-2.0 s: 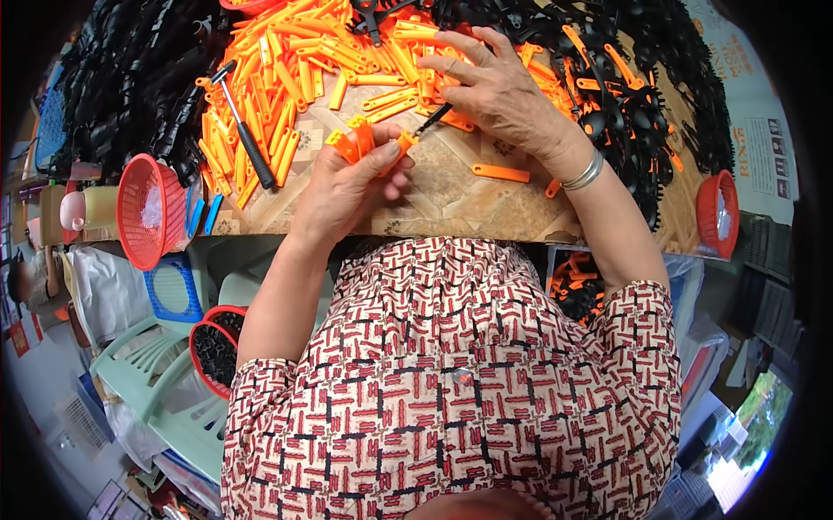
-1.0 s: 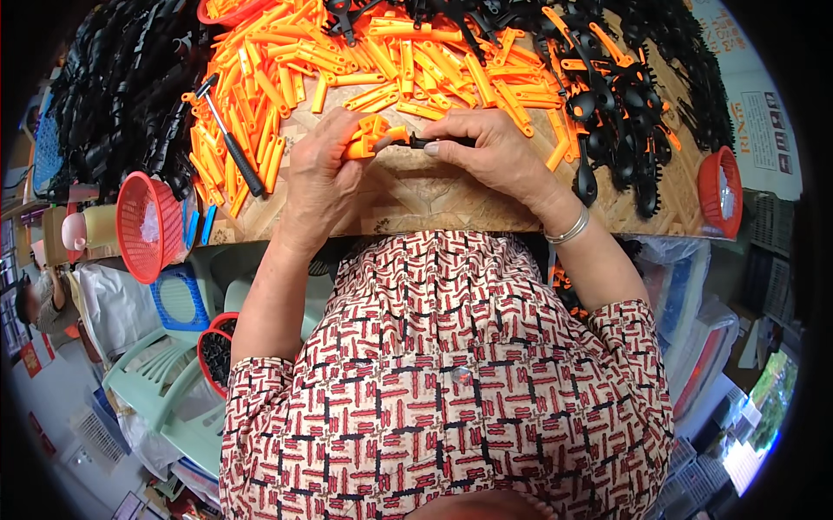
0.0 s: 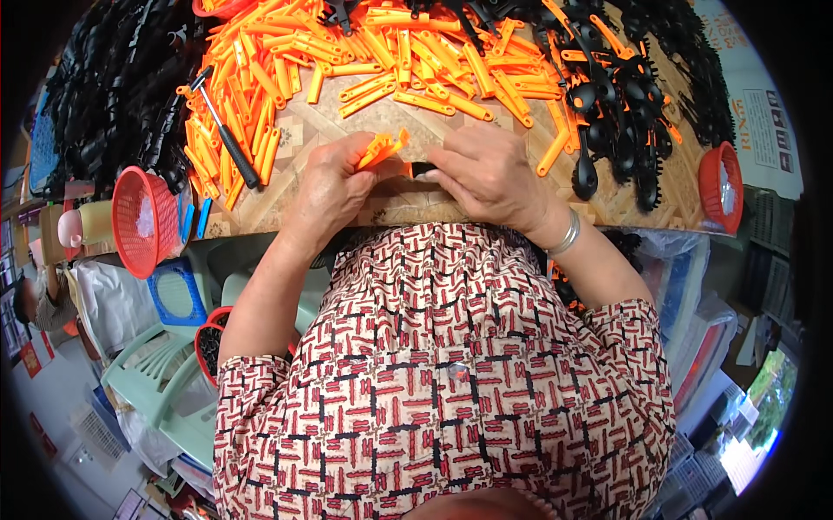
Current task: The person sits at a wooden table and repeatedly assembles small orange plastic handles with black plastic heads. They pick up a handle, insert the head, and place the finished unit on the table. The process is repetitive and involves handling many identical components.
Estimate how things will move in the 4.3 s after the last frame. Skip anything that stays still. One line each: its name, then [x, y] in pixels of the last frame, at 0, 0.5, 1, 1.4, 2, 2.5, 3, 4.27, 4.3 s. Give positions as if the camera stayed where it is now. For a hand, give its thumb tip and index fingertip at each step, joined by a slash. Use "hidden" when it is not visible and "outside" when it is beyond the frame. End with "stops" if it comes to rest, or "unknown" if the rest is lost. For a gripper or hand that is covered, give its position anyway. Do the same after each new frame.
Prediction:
bunch of orange plastic handles: [380, 151] [356, 114] [344, 120] [354, 112] [325, 112] [348, 148] [356, 142] [342, 128] [344, 127]
black plastic utensil head: [424, 168] [634, 67] hidden hidden hidden hidden hidden hidden hidden
black plastic utensil head: hidden hidden hidden hidden [403, 88] [414, 134] [409, 146] hidden hidden
black plastic utensil head: hidden hidden hidden hidden hidden [469, 45] [469, 45] [473, 21] [473, 19]
left hand: [376, 171]/[392, 157] [380, 120]/[377, 113] [363, 128]/[366, 118] [375, 121]/[378, 119] [346, 124]/[343, 100] [345, 154]/[361, 123] [356, 154]/[364, 133] [368, 120]/[374, 124] [370, 119]/[375, 121]
right hand: [438, 173]/[443, 161] [631, 66]/[644, 55] [462, 14]/[455, 8] [498, 19]/[480, 7] [410, 91]/[399, 88] [403, 133]/[401, 137] [412, 151]/[413, 149] [487, 18]/[485, 20] [487, 14]/[481, 15]

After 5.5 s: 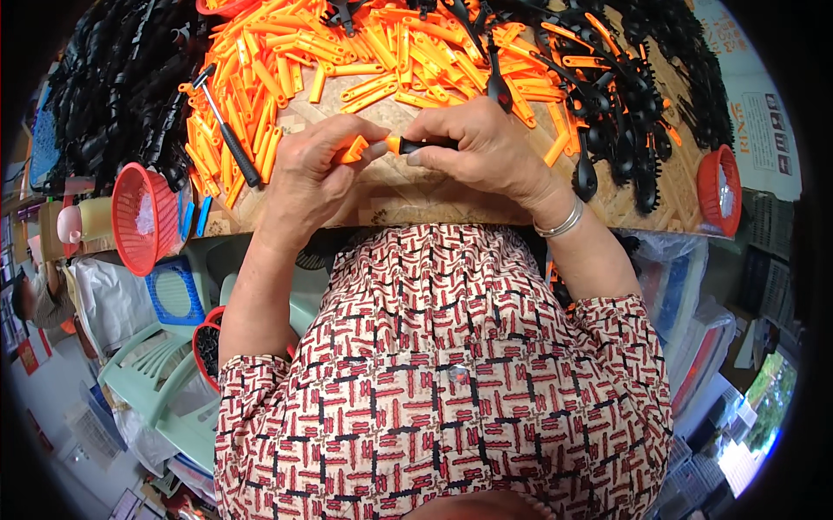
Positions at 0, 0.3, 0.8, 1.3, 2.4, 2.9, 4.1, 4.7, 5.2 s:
bunch of orange plastic handles: [357, 149] [367, 147] [406, 151] [358, 117] [410, 143] [408, 188] hidden hidden hidden
black plastic utensil head: [424, 146] [423, 160] [474, 163] hidden hidden hidden hidden hidden hidden
black plastic utensil head: [498, 83] [498, 83] [498, 83] [501, 93] [440, 141] [423, 187] [638, 98] hidden hidden
left hand: [373, 147]/[377, 136] [379, 152]/[381, 147] [421, 162]/[424, 154] [370, 131]/[380, 119] [391, 150]/[400, 131] [401, 192]/[395, 181] [321, 81]/[314, 73] [384, 134]/[407, 114] [346, 90]/[344, 80]
right hand: [418, 156]/[415, 144] [424, 169]/[427, 160] [496, 172]/[485, 151] [492, 67]/[517, 55] [431, 150]/[427, 140] [434, 192]/[432, 185] [630, 92]/[640, 86] [593, 63]/[601, 49] [465, 102]/[472, 94]

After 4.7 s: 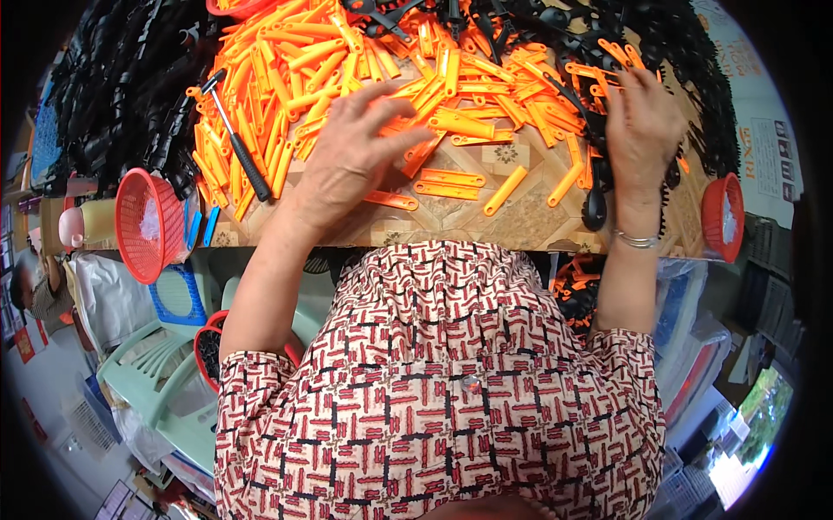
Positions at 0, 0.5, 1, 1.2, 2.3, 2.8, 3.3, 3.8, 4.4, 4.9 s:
bunch of orange plastic handles: hidden [350, 90] [332, 107] [270, 120] [336, 135] [447, 88] [497, 129] [505, 123] [416, 131] [465, 213]
left hand: [398, 151]/[423, 132] [361, 105]/[359, 94] [344, 115]/[347, 100] [287, 113]/[296, 102] [327, 146]/[343, 118] [425, 117]/[453, 106] [485, 143]/[469, 133] [490, 138]/[477, 129] [399, 151]/[400, 132] [466, 208]/[477, 192]
right hand: [611, 89]/[620, 75] [482, 123]/[489, 115] [472, 121]/[463, 109] [458, 112]/[445, 96] [496, 161]/[493, 143] [541, 137]/[543, 126] [530, 156]/[532, 140] [516, 140]/[522, 133] [524, 198]/[528, 173] [506, 140]/[504, 126]

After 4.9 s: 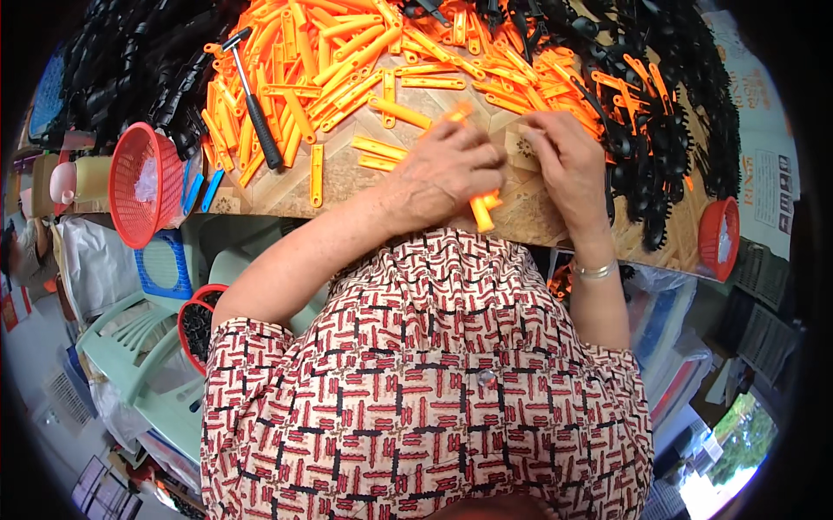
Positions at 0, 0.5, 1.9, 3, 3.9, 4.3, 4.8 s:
bunch of orange plastic handles: [479, 201] [390, 88] [449, 59] [403, 98] [436, 154] [432, 166] [440, 184]
black plastic pasta spoon head: hidden hidden hidden hidden [502, 166] [494, 183] [491, 191]
black plastic pasta spoon head: hidden hidden hidden [510, 126] [541, 111] stops
left hand: [480, 197]/[494, 182] [374, 89]/[398, 65] [435, 64]/[454, 39] [411, 110]/[413, 100] [459, 168]/[457, 140] [423, 170]/[453, 137] [424, 179]/[442, 159]
right hand: [529, 135]/[529, 121] [427, 3]/outside [536, 28]/[523, 7] [535, 118]/[528, 99] [493, 172]/[479, 146] [482, 181]/[471, 176] [482, 191]/[468, 185]

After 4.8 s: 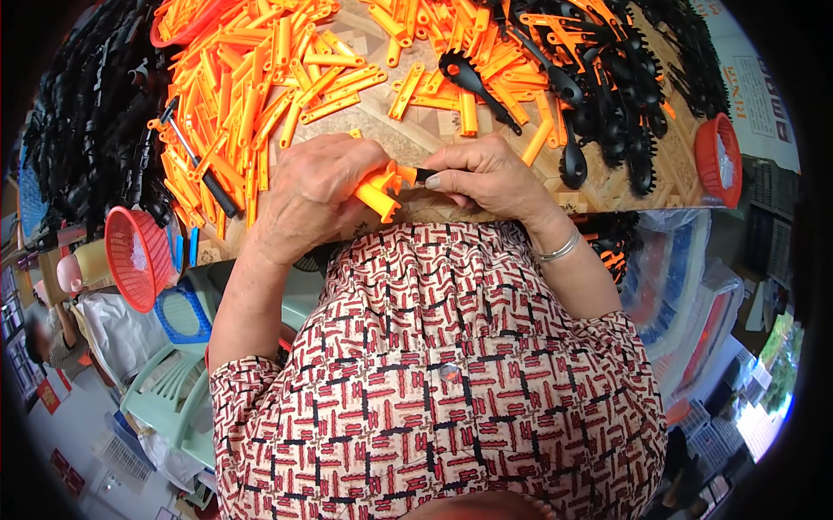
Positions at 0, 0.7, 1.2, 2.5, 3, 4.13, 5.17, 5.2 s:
bunch of orange plastic handles: [380, 188] [369, 185] [388, 209] [386, 108] [326, 117] [352, 174] [318, 146] [316, 147]
black plastic pasta spoon head: [437, 178] [442, 170] [444, 170] [458, 199] stops
black plastic pasta spoon head: [469, 79] [469, 79] [469, 79] [451, 76] [459, 82] [427, 167] [463, 136] [461, 134]
left hand: [365, 188]/[373, 164] [366, 192]/[368, 174] [385, 206]/[376, 178] [372, 96]/[400, 84] [348, 117]/[351, 102] [362, 172]/[364, 148] [356, 153]/[352, 157] [351, 150]/[349, 154]
right hand: [432, 179]/[417, 177] [431, 177]/[422, 183] [436, 186]/[427, 187] [476, 95]/[451, 84] [466, 86]/[452, 69] [423, 173]/[402, 170] [472, 100]/[466, 93] [469, 97]/[466, 93]

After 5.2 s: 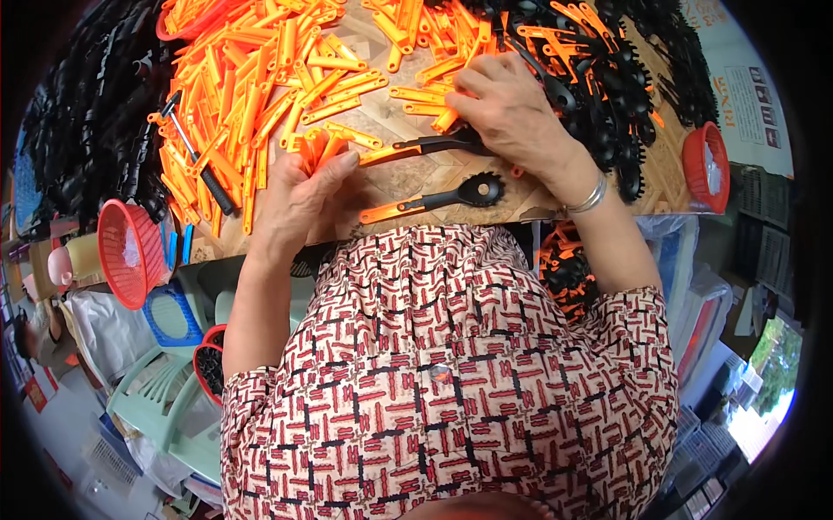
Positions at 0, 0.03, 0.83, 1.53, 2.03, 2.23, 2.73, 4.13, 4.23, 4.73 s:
bunch of orange plastic handles: [316, 148] [314, 149] [346, 123] [298, 140] [344, 201] [383, 218] [335, 111] [325, 172] [332, 178] [357, 206]
black plastic pasta spoon head: [466, 194] [466, 194] [466, 194] [466, 194] [466, 194] [459, 204] [448, 183] [448, 183] [448, 183] hidden
black plastic pasta spoon head: hidden hidden hidden outside outside outside [469, 11] [410, 149] [410, 152] [401, 172]
left hand: [354, 156]/[350, 160] [350, 153]/[347, 157] [388, 110]/[387, 93] [279, 117]/[298, 96] [370, 183]/[368, 156] [404, 220]/[396, 201] [369, 106]/[370, 102] [336, 163]/[348, 131] [338, 166]/[348, 135] [358, 195]/[356, 158]
right hand: [468, 108]/[462, 101] [465, 105]/[462, 101] [395, 133]/[386, 115] [360, 114]/[375, 97] outside outside outside [400, 153]/[399, 172] [401, 162]/[407, 178] [409, 180]/[421, 179]

